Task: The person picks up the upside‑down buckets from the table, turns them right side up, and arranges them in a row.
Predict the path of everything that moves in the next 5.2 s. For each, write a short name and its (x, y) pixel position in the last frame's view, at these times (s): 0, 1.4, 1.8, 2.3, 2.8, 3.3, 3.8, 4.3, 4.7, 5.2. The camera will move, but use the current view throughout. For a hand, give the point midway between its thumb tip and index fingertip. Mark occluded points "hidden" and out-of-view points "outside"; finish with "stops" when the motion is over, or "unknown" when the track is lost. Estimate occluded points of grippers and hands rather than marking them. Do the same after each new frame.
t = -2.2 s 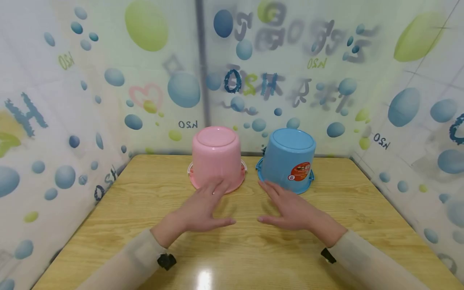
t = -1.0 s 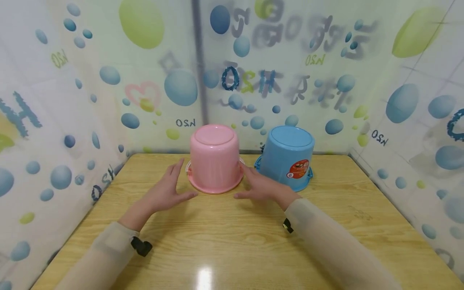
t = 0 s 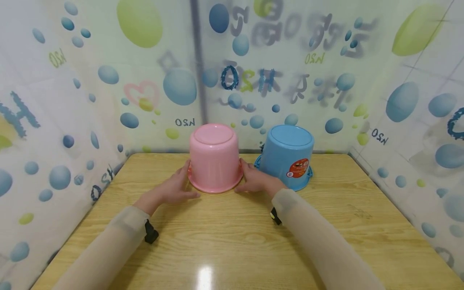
pink plastic bucket: (215, 158) (214, 152) (214, 149) (214, 143) (212, 138) (212, 133) (212, 131) (212, 143) stops
left hand: (191, 176) (188, 167) (188, 164) (187, 160) (186, 156) (185, 154) (183, 153) (180, 149) stops

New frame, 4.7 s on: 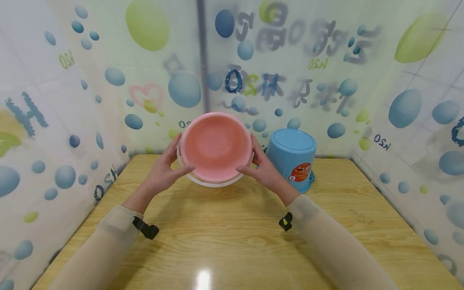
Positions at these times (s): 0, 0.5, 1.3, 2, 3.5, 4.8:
pink plastic bucket: (216, 147) (216, 146) (215, 149) (214, 155) stops
left hand: (184, 149) (184, 148) (181, 139) (183, 141) (177, 142) (227, 150)
right hand: (242, 150) (242, 149) (242, 140) (241, 139) (240, 137) (275, 162)

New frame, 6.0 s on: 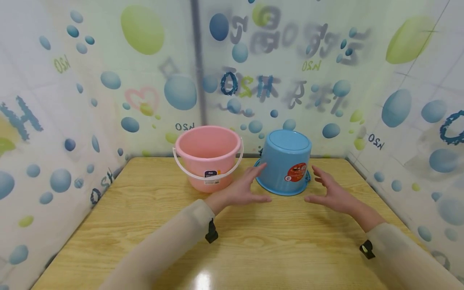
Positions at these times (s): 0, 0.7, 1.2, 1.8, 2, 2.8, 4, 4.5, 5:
blue plastic bucket: (285, 162) (285, 162) (285, 162) (284, 159) (284, 158) (292, 147) (297, 147) (297, 146) (294, 150)
left hand: (265, 180) (262, 174) (261, 173) (259, 170) (259, 168) (266, 159) (265, 148) stops
right hand: (305, 181) (302, 181) (301, 180) (300, 175) (300, 173) (313, 165) (324, 154) (324, 151) unknown

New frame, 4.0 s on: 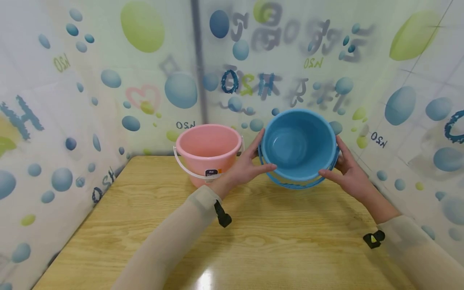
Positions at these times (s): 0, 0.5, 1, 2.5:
blue plastic bucket: (299, 146) (299, 145) (295, 149) (292, 159)

